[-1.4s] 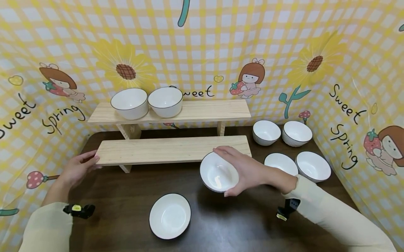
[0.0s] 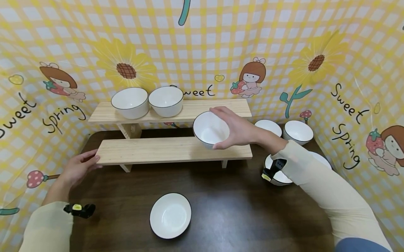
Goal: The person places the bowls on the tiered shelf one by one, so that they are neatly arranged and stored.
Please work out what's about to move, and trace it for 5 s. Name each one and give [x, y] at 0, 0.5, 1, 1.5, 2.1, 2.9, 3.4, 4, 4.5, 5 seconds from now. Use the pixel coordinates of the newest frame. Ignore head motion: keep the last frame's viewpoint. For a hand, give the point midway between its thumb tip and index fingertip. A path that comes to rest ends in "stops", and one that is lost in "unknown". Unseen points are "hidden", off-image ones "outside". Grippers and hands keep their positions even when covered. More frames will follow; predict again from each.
white bowl with black rim: [211, 130] [208, 116] [204, 108] [201, 104] [199, 103] [200, 101] stops
right hand: [204, 129] [201, 113] [197, 104] [193, 103] [192, 100] [191, 97] [190, 97] [191, 96] stops

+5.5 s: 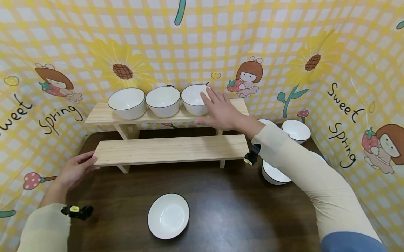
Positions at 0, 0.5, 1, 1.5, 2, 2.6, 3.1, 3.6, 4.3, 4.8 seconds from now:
right hand: [192, 107] [192, 124] [189, 146] [186, 167] [179, 185] [171, 202] [164, 212] unknown

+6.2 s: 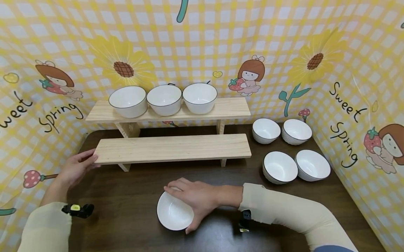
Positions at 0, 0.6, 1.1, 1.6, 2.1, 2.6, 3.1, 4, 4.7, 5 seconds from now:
white bowl with black rim: [176, 209] [188, 199] [198, 191] [207, 183] [219, 171] [225, 158] [231, 145] [238, 120] [238, 111] [237, 108]
right hand: [168, 208] [180, 198] [190, 190] [199, 182] [211, 170] [218, 158] [224, 144] [230, 119] [230, 108] [229, 105]

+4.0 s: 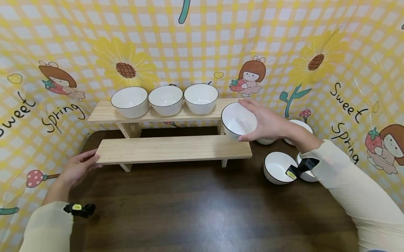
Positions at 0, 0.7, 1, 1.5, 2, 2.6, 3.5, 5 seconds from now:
white bowl with black rim: [239, 120] [239, 111] [238, 109] [237, 106] [236, 103] [234, 101] stops
right hand: [231, 119] [231, 108] [230, 105] [228, 103] [228, 99] [225, 95] stops

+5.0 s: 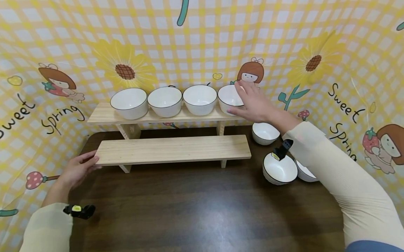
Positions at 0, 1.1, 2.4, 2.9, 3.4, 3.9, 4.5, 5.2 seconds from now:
right hand: [225, 96] [247, 129] [292, 142] [308, 151] [309, 159] [305, 162] [302, 163] [302, 163]

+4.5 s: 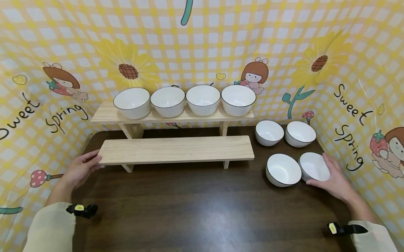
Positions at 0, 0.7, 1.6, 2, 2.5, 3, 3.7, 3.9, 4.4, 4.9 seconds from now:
white bowl with black rim: [315, 168] [315, 168] [320, 167] [320, 165] [314, 162] [304, 159] [277, 153] [269, 151] [249, 150] [231, 149]
right hand: [306, 165] [306, 165] [314, 163] [314, 161] [307, 159] [295, 157] [269, 151] [261, 149] [241, 148] [223, 147]

